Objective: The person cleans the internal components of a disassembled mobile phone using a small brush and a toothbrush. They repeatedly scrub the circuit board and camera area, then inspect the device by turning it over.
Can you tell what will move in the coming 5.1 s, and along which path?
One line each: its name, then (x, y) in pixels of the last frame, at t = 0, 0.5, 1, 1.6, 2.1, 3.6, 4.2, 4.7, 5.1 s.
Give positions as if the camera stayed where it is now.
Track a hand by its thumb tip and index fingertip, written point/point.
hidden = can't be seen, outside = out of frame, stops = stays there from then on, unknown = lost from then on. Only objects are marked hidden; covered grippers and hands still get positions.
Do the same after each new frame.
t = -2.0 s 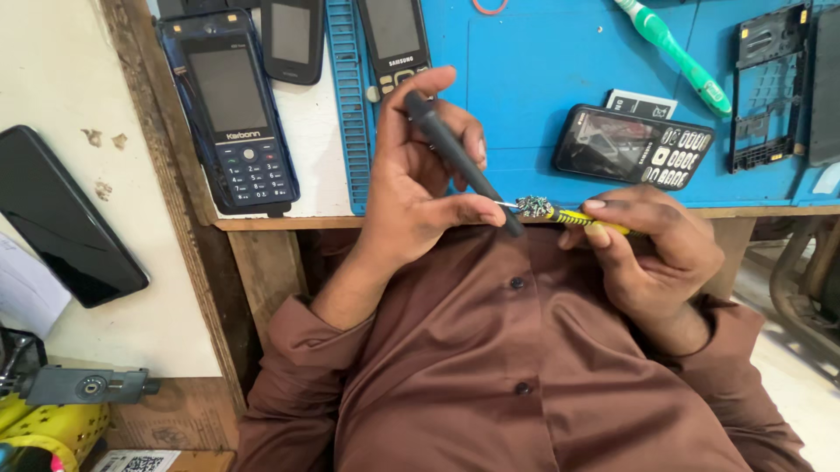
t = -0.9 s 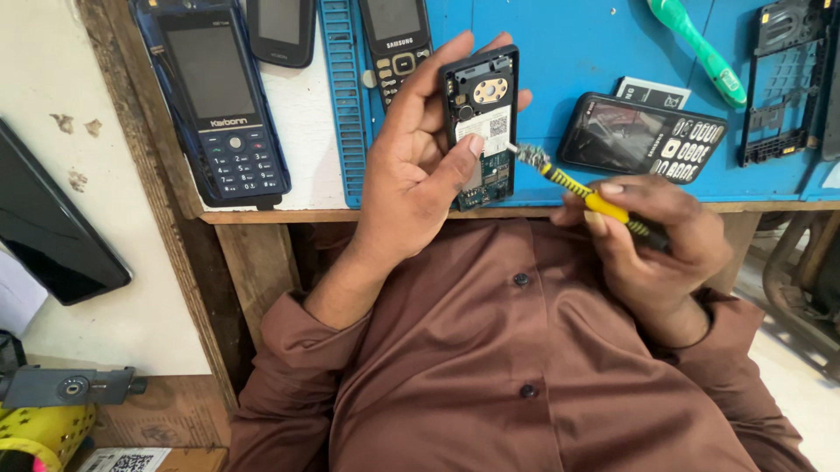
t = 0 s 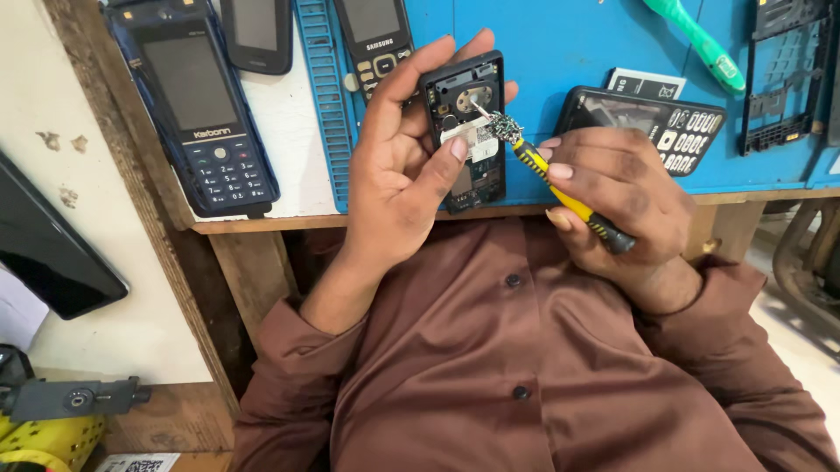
yellow and black screwdriver: (554, 181) (569, 176) (568, 179) (569, 178) (597, 169) (572, 169) (576, 172) (576, 171) (584, 170)
right hand: (543, 198)/(557, 166) (562, 194)/(574, 160) (560, 197)/(570, 164) (566, 201)/(575, 170) (601, 198)/(607, 156) (562, 187)/(573, 149) (566, 189)/(578, 149) (569, 190)/(578, 151) (578, 189)/(584, 148)

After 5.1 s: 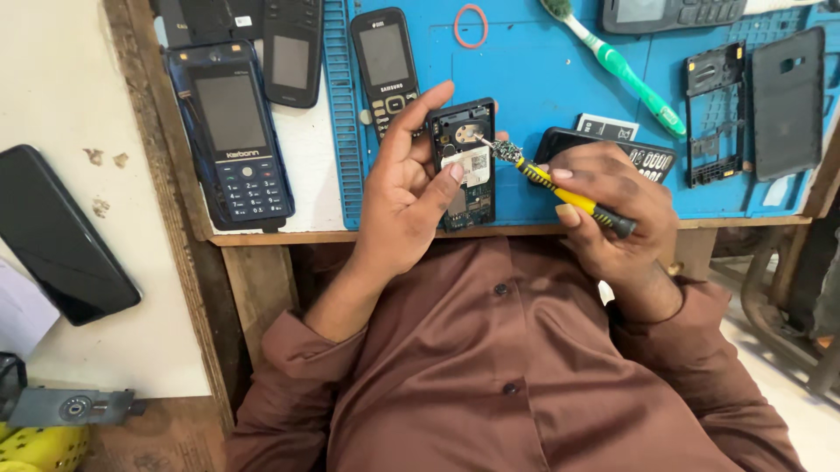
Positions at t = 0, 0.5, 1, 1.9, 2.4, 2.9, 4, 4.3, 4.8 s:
black keypad phone with exposed circuit board: (463, 164) (469, 162) (465, 167) (462, 179) (429, 188) (330, 194) (423, 164) (452, 165) (457, 163)
yellow and black screwdriver: (558, 189) (556, 181) (592, 178) (642, 152) (646, 150) (596, 163) (623, 167) (620, 155) (606, 160)
left hand: (461, 167)/(446, 82) (468, 162)/(451, 80) (466, 165)/(453, 83) (459, 166)/(456, 96) (413, 158)/(440, 86) (290, 155)/(352, 87) (416, 149)/(403, 111) (442, 161)/(421, 104) (445, 160)/(415, 84)
right hand: (553, 204)/(557, 171) (554, 191)/(559, 166) (614, 198)/(602, 161) (714, 162)/(660, 140) (709, 163)/(655, 144) (611, 179)/(604, 148) (643, 190)/(635, 143) (637, 185)/(620, 130) (625, 187)/(604, 135)

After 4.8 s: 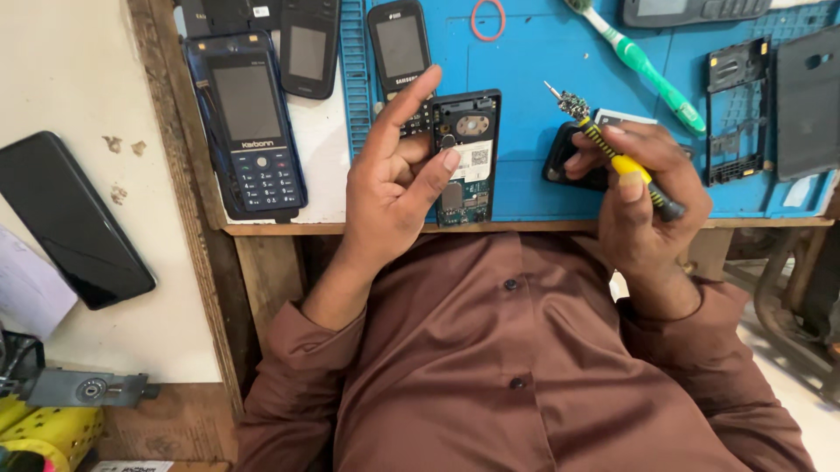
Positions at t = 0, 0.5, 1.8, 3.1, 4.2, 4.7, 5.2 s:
black keypad phone with exposed circuit board: (466, 157) (471, 171) (471, 171) (473, 172) (444, 136) (431, 128) (439, 129)
yellow and black screwdriver: (614, 155) (554, 194) (538, 205) (540, 205) (550, 205) (549, 213) (529, 223)
left hand: (454, 154)/(426, 79) (470, 164)/(445, 96) (466, 168)/(446, 100) (467, 169)/(441, 95) (427, 140)/(397, 75) (414, 133)/(372, 69) (425, 139)/(378, 66)
right hand: (633, 181)/(613, 130) (553, 223)/(552, 185) (537, 219)/(529, 189) (539, 220)/(531, 190) (545, 207)/(538, 192) (553, 213)/(538, 200) (528, 227)/(517, 210)

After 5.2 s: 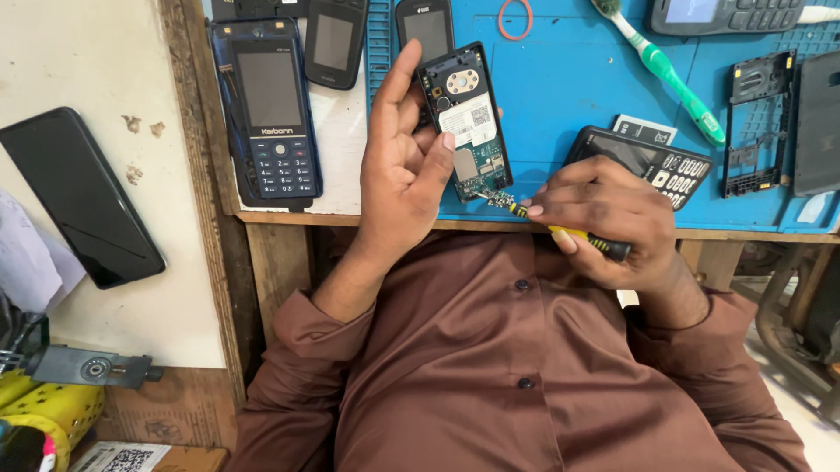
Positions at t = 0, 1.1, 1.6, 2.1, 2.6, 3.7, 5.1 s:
black keypad phone with exposed circuit board: (466, 122) (463, 127) (471, 136) (461, 170) (424, 148) (457, 163) (471, 174)
yellow and black screwdriver: (551, 223) (598, 193) (597, 184) (599, 177) (611, 188) (572, 181) (585, 150)
left hand: (451, 132)/(410, 54) (448, 132)/(408, 54) (454, 138)/(425, 63) (438, 150)/(447, 81) (395, 111)/(453, 77) (410, 136)/(475, 73) (459, 196)/(485, 87)
right hand: (550, 227)/(541, 209) (634, 238)/(594, 175) (608, 236)/(595, 172) (591, 197)/(592, 158) (615, 207)/(605, 168) (569, 205)/(562, 170) (542, 223)/(576, 199)

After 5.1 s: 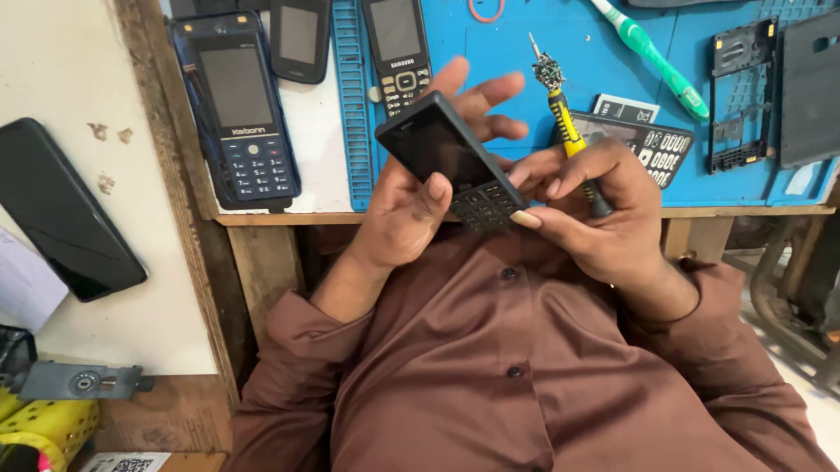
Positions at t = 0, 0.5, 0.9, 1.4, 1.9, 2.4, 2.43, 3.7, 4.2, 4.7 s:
black keypad phone with exposed circuit board: (453, 163) (477, 150) (477, 153) (472, 148) (476, 156) (482, 160) (482, 160) (482, 162) (475, 152) (474, 149)
yellow and black screwdriver: (570, 132) (592, 120) (589, 120) (592, 120) (588, 117) (590, 112) (590, 112) (582, 112) (581, 109) (588, 113)
left hand: (439, 187)/(462, 72) (484, 169)/(485, 129) (482, 169)/(480, 152) (485, 164)/(490, 138) (491, 171)/(483, 126) (501, 180)/(487, 126) (500, 180)/(487, 126) (500, 181)/(486, 126) (489, 170)/(474, 117) (489, 169)/(475, 111)
right hand: (529, 210)/(562, 184) (564, 188)/(591, 169) (555, 183)/(584, 177) (537, 190)/(577, 165) (540, 189)/(578, 166) (538, 189)/(579, 155) (538, 189)/(579, 155) (536, 186)/(572, 154) (541, 192)/(570, 147) (544, 194)/(577, 153)

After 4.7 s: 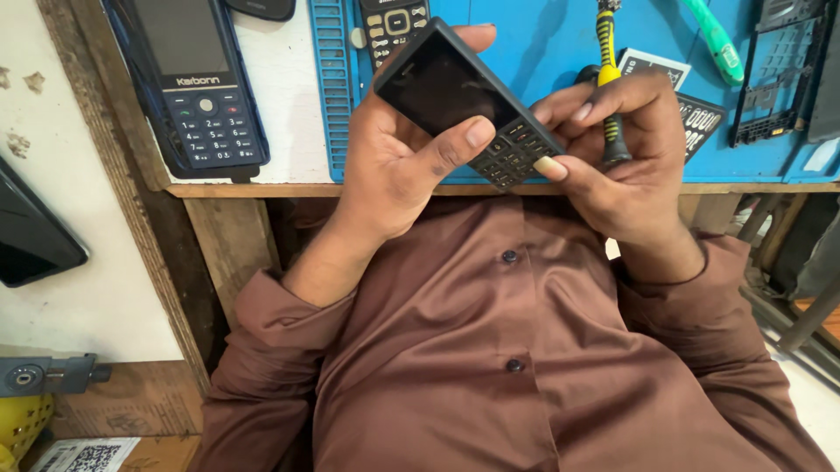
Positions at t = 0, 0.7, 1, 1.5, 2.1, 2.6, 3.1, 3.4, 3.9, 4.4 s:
black keypad phone with exposed circuit board: (470, 106) (468, 109) (470, 106) (476, 105) (482, 118) (485, 130) (457, 106) (446, 104) (459, 97) (453, 83)
yellow and black screwdriver: (608, 63) (611, 73) (610, 71) (619, 68) (630, 82) (687, 148) (611, 173) (583, 193) (597, 167) (608, 148)
left hand: (488, 131)/(471, 58) (486, 134)/(474, 79) (484, 128)/(472, 75) (481, 129)/(471, 80) (490, 153)/(467, 82) (477, 134)/(476, 79) (466, 160)/(476, 17) (466, 137)/(486, 52) (477, 148)/(472, 15) (465, 128)/(455, 25)
right hand: (549, 161)/(591, 113) (549, 160)/(594, 142) (552, 162)/(594, 137) (564, 160)/(602, 122) (571, 169)/(613, 143) (542, 207)/(589, 203) (492, 201)/(535, 202) (489, 214)/(514, 215) (493, 191)/(520, 194) (491, 202)/(534, 182)

